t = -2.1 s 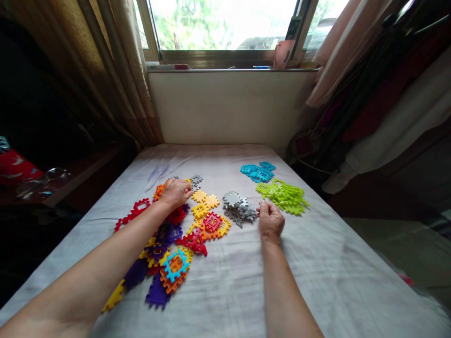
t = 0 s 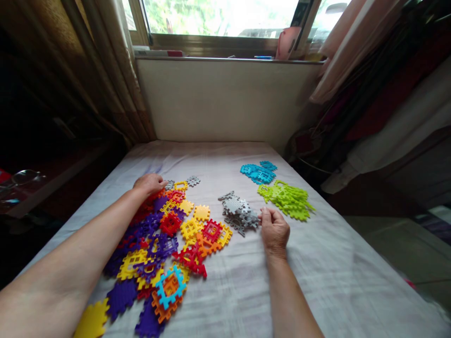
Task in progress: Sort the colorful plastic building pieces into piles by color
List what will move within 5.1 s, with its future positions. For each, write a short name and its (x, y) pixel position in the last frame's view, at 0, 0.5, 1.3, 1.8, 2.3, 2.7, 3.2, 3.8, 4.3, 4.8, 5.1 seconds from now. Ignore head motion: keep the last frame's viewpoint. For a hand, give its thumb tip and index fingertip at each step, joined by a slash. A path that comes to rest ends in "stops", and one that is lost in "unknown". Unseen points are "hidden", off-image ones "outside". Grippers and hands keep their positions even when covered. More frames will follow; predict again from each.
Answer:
gray plastic piece: (168, 184) (169, 185) (226, 196) hidden hidden hidden hidden hidden hidden hidden hidden
gray square plastic piece: (193, 180) (193, 180) (193, 180) (198, 182) (238, 203) hidden hidden hidden hidden hidden hidden
pile of gray plastic pieces: (240, 213) (240, 213) (240, 213) (240, 213) (240, 213) (231, 206) (226, 191) (221, 172) (225, 178) stops
solid yellow square plastic piece: (93, 320) (93, 320) (93, 320) (93, 320) (93, 320) (93, 320) (93, 320) (93, 320) (93, 320) (93, 320) (111, 314)
left hand: (168, 184)/(162, 188) (167, 186)/(161, 184) (222, 188)/(219, 190) (199, 184)/(197, 178) (235, 210)/(235, 198) (174, 239)/(177, 227) (77, 256)/(77, 236) (83, 254)/(89, 244) (92, 255)/(101, 245) (105, 256)/(113, 246) (120, 257)/(121, 242)
right hand: (264, 206)/(259, 213) (263, 207)/(259, 213) (265, 206)/(259, 212) (264, 207)/(259, 212) (265, 206)/(259, 211) (232, 220)/(239, 200) (225, 199)/(230, 184) (221, 177)/(229, 167) (227, 200)/(229, 191) (208, 249)/(207, 236) (210, 269)/(205, 257)

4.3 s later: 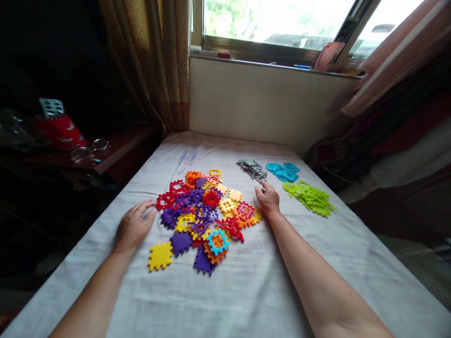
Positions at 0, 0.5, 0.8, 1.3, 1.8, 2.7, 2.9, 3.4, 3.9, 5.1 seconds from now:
red triangular plastic piece: (235, 231) (235, 231) (235, 231) (228, 231) (233, 234) (275, 223) (274, 224) hidden hidden hidden
red window plastic piece: (245, 210) (245, 210) (245, 210) (245, 210) (245, 210) (245, 210) (245, 210) (245, 212) (281, 220) (289, 233)
light blue frame plastic piece: (217, 241) (217, 241) (217, 241) (221, 252) (215, 242) (200, 242) (186, 239) (179, 246) stops
orange window plastic piece: (216, 252) (216, 252) (216, 252) hidden hidden (202, 237) (196, 258) (198, 251) (191, 240) hidden
solid yellow square plastic piece: (160, 255) (160, 255) (169, 253) hidden hidden (183, 256) (183, 256) hidden hidden hidden
left hand: (154, 209)/(156, 204) (162, 212)/(164, 207) (175, 214)/(172, 205) (213, 251)/(214, 232) (214, 250)/(214, 238) (195, 234)/(192, 225) (185, 230)/(184, 221) (205, 254)/(204, 232) (200, 240)/(200, 229) (203, 256)/(206, 236)
right hand: (256, 188)/(257, 181) (244, 221)/(241, 212) (248, 234)/(242, 226) (227, 252)/(226, 243) (231, 248)/(236, 238) (278, 230)/(280, 230) (279, 231)/(280, 230) (244, 217)/(242, 205) (277, 221)/(282, 214) (224, 242)/(229, 227)

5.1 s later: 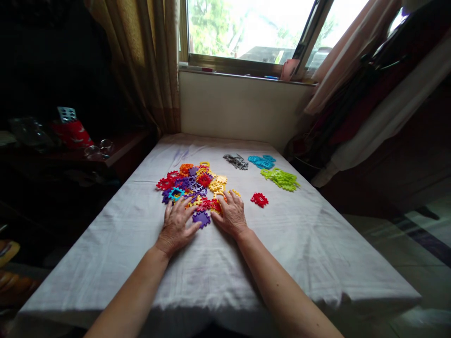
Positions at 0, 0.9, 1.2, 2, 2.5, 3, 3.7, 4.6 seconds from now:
red square plastic piece: (214, 205) (258, 198) (259, 199) hidden hidden hidden hidden hidden
red square plastic piece: (204, 203) (204, 203) (204, 203) (217, 194) (254, 193) hidden hidden hidden
red square plastic piece: (204, 180) (204, 180) (204, 180) (204, 180) (204, 180) (204, 180) (236, 175) (247, 180)
light blue frame plastic piece: (176, 194) (176, 194) (176, 194) (176, 194) (176, 194) (176, 194) (176, 194) (196, 192)
left hand: (196, 221)/(198, 207) (190, 217)/(194, 212) (191, 217)/(192, 209) (192, 217)/(193, 210) (192, 217)/(193, 210) (192, 216)/(193, 207) (187, 209)/(188, 202) (198, 199)/(198, 192)
right hand: (212, 212)/(216, 201) (254, 200)/(258, 193) (206, 206)/(206, 200) (223, 188)/(221, 191) (252, 196)/(255, 188) (228, 181)/(230, 173) (234, 181)/(234, 175) (243, 191)/(242, 186)

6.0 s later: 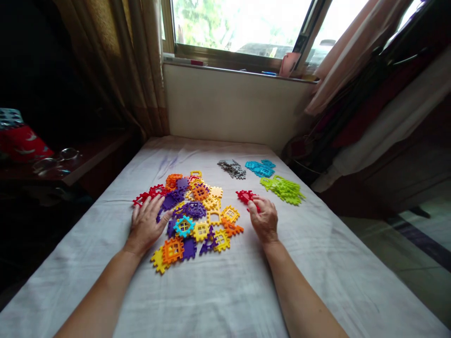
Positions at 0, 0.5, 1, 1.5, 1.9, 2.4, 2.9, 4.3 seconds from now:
red frame plastic piece: (142, 199) (137, 202) (132, 206) (199, 217) (203, 217) (250, 202) hidden hidden
red frame plastic piece: hidden hidden hidden (150, 199) (150, 199) (150, 199) (150, 199) (205, 216)
left hand: (171, 212)/(168, 200) (157, 208)/(159, 204) (139, 206)/(135, 204) (189, 222)/(192, 221) (195, 227)/(201, 226) (213, 255)/(220, 236) (198, 242)/(201, 227) (193, 216)/(196, 216)
right hand: (249, 202)/(246, 204) (261, 203)/(262, 199) (261, 204)/(261, 199) (222, 216)/(217, 212) (208, 222)/(207, 218) (257, 205)/(253, 200) (223, 234)/(223, 217) (219, 217)/(216, 208)

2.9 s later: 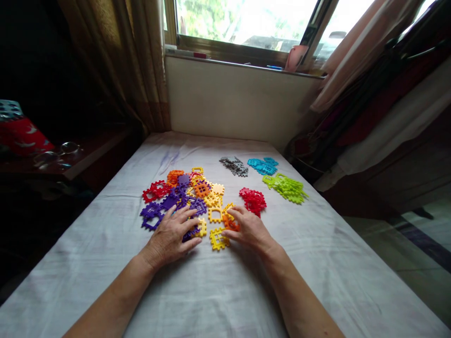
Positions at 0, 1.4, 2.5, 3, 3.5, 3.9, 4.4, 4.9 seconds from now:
red frame plastic piece: (151, 195) (206, 213) (246, 198) (245, 196) hidden hidden hidden hidden
red frame plastic piece: hidden (156, 193) (156, 193) (154, 191) (213, 213) (267, 187) hidden hidden
left hand: (199, 238)/(202, 224) (194, 212)/(197, 213) (153, 199)/(148, 193) (148, 196)/(147, 191) (197, 215)/(206, 212) (161, 198)/(161, 190) (157, 189)/(150, 181) (148, 184)/(145, 183)
right hand: (224, 231)/(224, 214) (220, 213)/(217, 205) (254, 200)/(252, 196) (247, 204)/(242, 202) (216, 218)/(211, 213) (271, 195)/(270, 198) (270, 199)/(270, 205) (275, 197)/(272, 203)

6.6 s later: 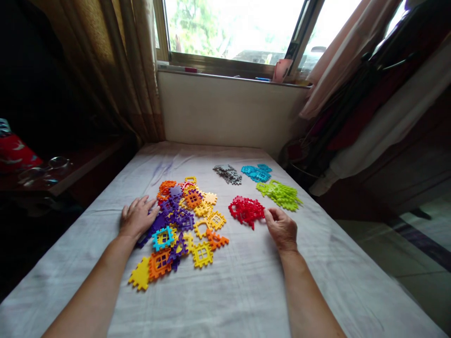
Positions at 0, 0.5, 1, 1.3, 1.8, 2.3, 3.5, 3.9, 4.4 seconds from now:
red window plastic piece: (164, 197) (164, 197) (165, 197) (172, 203) (222, 218) (265, 210) hidden hidden hidden
red frame plastic piece: (187, 186) (187, 186) (187, 186) (187, 186) (187, 186) (187, 186) (217, 188) (238, 201) hidden
pile of red plastic pieces: (247, 210) (247, 210) (247, 210) (247, 210) (247, 210) (247, 210) (247, 210) (241, 207) (242, 194)
left hand: (156, 206)/(157, 202) (164, 206)/(165, 201) (168, 201)/(167, 198) (159, 200)/(161, 196) (210, 217)/(215, 217) (208, 202)/(210, 198) (215, 183)/(213, 183) (237, 205)/(237, 199) (157, 204)/(157, 197)
right hand: (265, 209)/(265, 214) (268, 208)/(267, 212) (268, 208)/(267, 211) (269, 208)/(267, 211) (242, 213)/(235, 212) (267, 211)/(263, 205) (272, 209)/(268, 206) (234, 216)/(248, 198) (233, 200)/(238, 188)

